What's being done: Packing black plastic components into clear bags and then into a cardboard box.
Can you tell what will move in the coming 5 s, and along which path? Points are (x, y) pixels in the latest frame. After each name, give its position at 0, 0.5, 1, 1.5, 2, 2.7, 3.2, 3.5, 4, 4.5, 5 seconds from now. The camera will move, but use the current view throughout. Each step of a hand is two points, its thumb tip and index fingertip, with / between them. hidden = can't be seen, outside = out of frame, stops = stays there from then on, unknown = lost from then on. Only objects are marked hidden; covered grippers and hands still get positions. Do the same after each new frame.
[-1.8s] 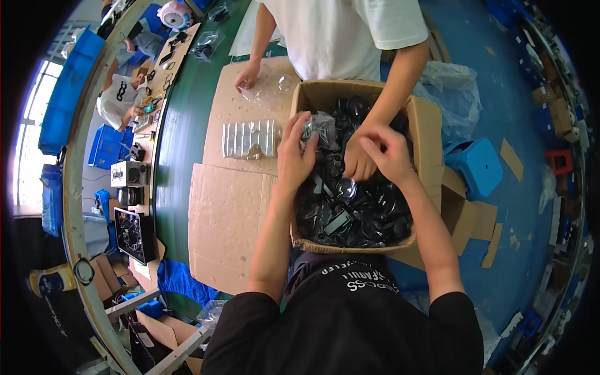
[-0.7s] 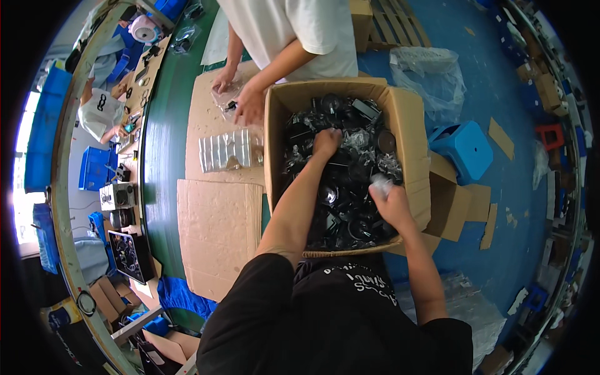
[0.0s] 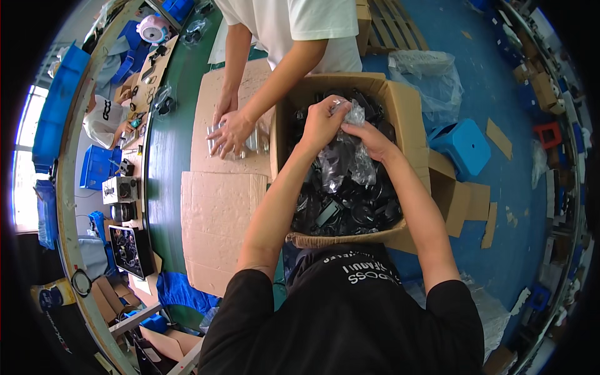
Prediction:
bunch of clear plastic bags: (358, 150) (402, 141) (409, 160) (399, 137) (380, 135) (377, 140) (363, 148) (374, 128) (330, 110) (373, 113) (341, 134)
clear plastic bag: hidden hidden (360, 136) (340, 117) (349, 148) (331, 137) (327, 141) (338, 147) hidden hidden hidden
left hand: (345, 107)/(347, 107) (346, 117)/(343, 114) (350, 133)/(343, 135) (329, 126)/(330, 128) (334, 136)/(339, 139) (313, 125)/(317, 133) (309, 120)/(327, 124) (304, 132)/(313, 139) (340, 152)/(327, 125) (326, 137)/(325, 120) (328, 114)/(331, 117)
right hand: (347, 125)/(337, 122) (407, 147)/(406, 144) (402, 153)/(394, 156) (398, 125)/(389, 130) (367, 141)/(362, 122) (370, 129)/(370, 122) (356, 142)/(351, 135) (369, 126)/(369, 125) (332, 114)/(341, 118) (367, 102)/(361, 108) (340, 120)/(329, 124)

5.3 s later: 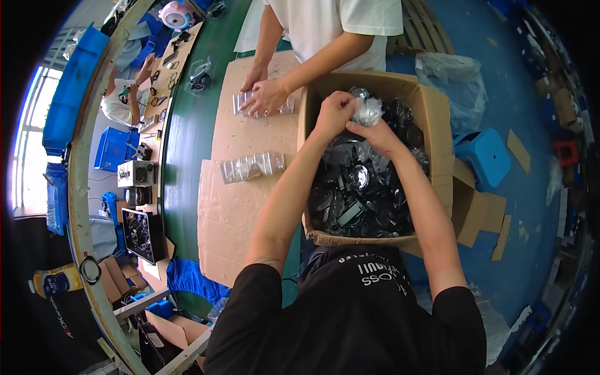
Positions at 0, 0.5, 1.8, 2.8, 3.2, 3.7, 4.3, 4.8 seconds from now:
bunch of clear plastic bags: (366, 112) (347, 111) (443, 185) (367, 160) (428, 187) (440, 201) (436, 184) (388, 132)
clear plastic bag: hidden hidden hidden hidden hidden hidden (378, 107) (362, 144)
left hand: (353, 105)/(356, 104) (351, 124)/(347, 111) (399, 118)/(393, 113) (363, 136)/(369, 132) (358, 98)/(347, 94) (348, 103)/(342, 95) (377, 115)/(375, 113) (361, 109)/(363, 109)
right hand: (356, 119)/(351, 112) (348, 107)/(347, 105) (440, 182)/(434, 188) (358, 157)/(351, 151) (426, 187)/(422, 186) (433, 200)/(436, 195) (428, 183)/(430, 174) (381, 131)/(374, 122)

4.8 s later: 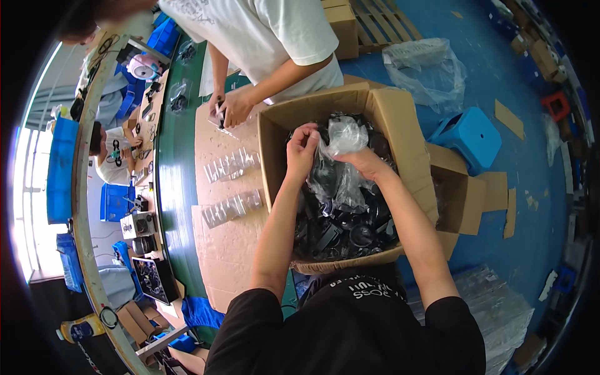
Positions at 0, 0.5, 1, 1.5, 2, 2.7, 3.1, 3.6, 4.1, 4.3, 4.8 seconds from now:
bunch of clear plastic bags: (347, 150) (346, 202) (438, 218) (395, 169) (371, 202) (387, 212) (377, 200) (373, 179) (368, 157) (355, 159) (391, 189)
clear plastic bag: hidden hidden hidden (333, 130) (338, 188) hidden hidden hidden hidden hidden hidden
clear plastic bag: hidden hidden hidden hidden hidden hidden (349, 115) (339, 156) (321, 165) hidden hidden
left hand: (315, 133)/(319, 133) (317, 145)/(320, 145) (339, 117)/(332, 121) (317, 124)/(322, 127) (333, 159)/(342, 162) (362, 123)/(354, 125) (355, 116)/(353, 117) (324, 146)/(330, 146) (319, 170)/(322, 173) (330, 162)/(334, 151) (348, 194)/(347, 179)
right hand: (338, 152)/(331, 144) (330, 210)/(329, 190) (440, 224)/(442, 196) (377, 178)/(374, 169) (344, 200)/(346, 179) (346, 224)/(341, 219) (358, 205)/(350, 202) (351, 177)/(353, 171) (343, 166)/(345, 159) (340, 162)/(342, 153) (407, 156)/(400, 163)

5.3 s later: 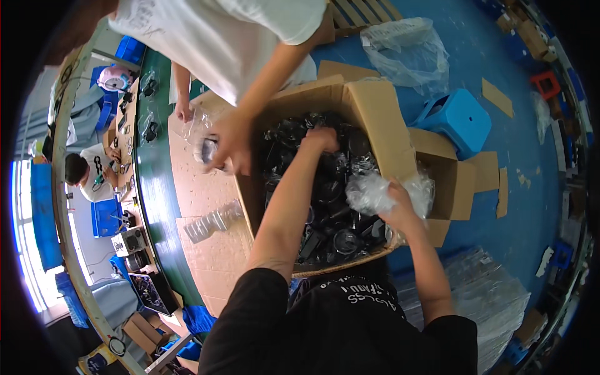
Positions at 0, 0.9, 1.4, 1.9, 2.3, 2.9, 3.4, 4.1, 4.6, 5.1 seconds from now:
bunch of clear plastic bags: (389, 195) (338, 156) (335, 165) (383, 207) (418, 203) (398, 216) (393, 149) (309, 166) (355, 123) (411, 215)
clear plastic bag: hidden hidden hidden hidden hidden hidden (336, 156) (304, 199) (298, 149) hidden
left hand: (333, 144)/(333, 138) (288, 150)/(298, 157) (290, 185)/(300, 166) (366, 212)/(365, 199) (326, 123)/(320, 122) (333, 124)/(322, 119) (331, 148)/(336, 145) (306, 179)/(305, 159) (305, 163)/(309, 155) (346, 240)/(353, 222)
right hand: (377, 206)/(379, 192) (333, 161)/(320, 163) (324, 174)/(325, 161) (375, 200)/(374, 184) (426, 198)/(419, 199) (384, 220)/(386, 211) (382, 145)/(377, 136) (311, 170)/(309, 147) (319, 143)/(322, 133) (402, 210)/(392, 204)

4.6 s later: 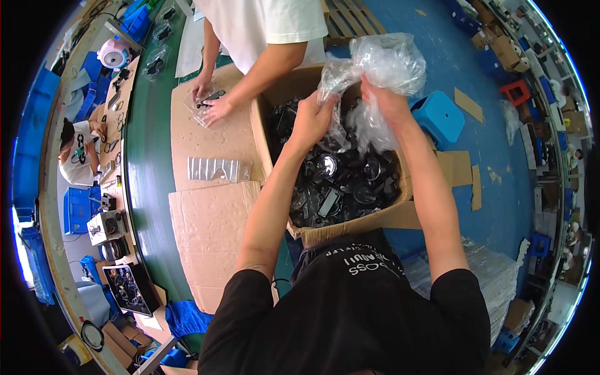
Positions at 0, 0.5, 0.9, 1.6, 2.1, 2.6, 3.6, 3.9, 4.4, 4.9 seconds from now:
bunch of clear plastic bags: (384, 80) (425, 158) (395, 190) (360, 117) (423, 149) (380, 133) (419, 140) (425, 185) (413, 160) (419, 159)
bunch of clear plastic bags: hidden hidden hidden hidden hidden hidden (364, 130) (361, 127) (361, 143) (427, 137)
left hand: (343, 109)/(341, 106) (365, 195)/(371, 175) (320, 182)/(309, 177) (322, 131)/(307, 119) (356, 129)/(356, 128) (359, 111)/(360, 106) (370, 134)/(361, 125) (365, 135)/(363, 133) (345, 149)/(342, 144) (370, 154)/(371, 148)
right hand: (357, 91)/(354, 89) (415, 157)/(407, 152) (386, 190)/(387, 178) (357, 111)/(348, 111) (415, 145)/(410, 146) (368, 117)/(357, 113) (413, 143)/(414, 137) (430, 176)/(424, 173) (423, 157)/(418, 160) (425, 118)/(417, 114)

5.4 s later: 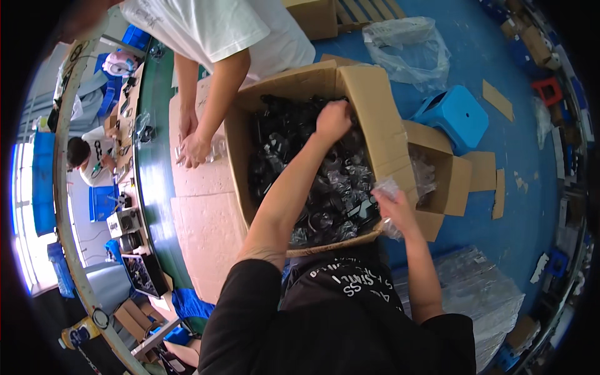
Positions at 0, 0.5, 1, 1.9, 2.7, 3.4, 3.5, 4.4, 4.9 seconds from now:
bunch of clear plastic bags: (388, 206) (382, 198) (343, 148) (330, 118) (367, 189) (337, 154) (331, 156) (296, 111) (328, 102)
left hand: (351, 122)/(348, 121) (336, 121)/(338, 118) (316, 108)/(318, 105) (338, 179)/(343, 166) (334, 155)/(330, 144) (301, 154)/(302, 152) (299, 154)/(299, 151) (302, 140)/(297, 112) (290, 138)/(272, 114)
right hand: (381, 196)/(378, 195) (378, 176)/(367, 179) (321, 112)/(309, 118) (348, 59)/(326, 87) (345, 191)/(341, 194) (337, 140)/(327, 145) (325, 136)/(317, 139) (280, 110)/(281, 108) (308, 97)/(306, 89)

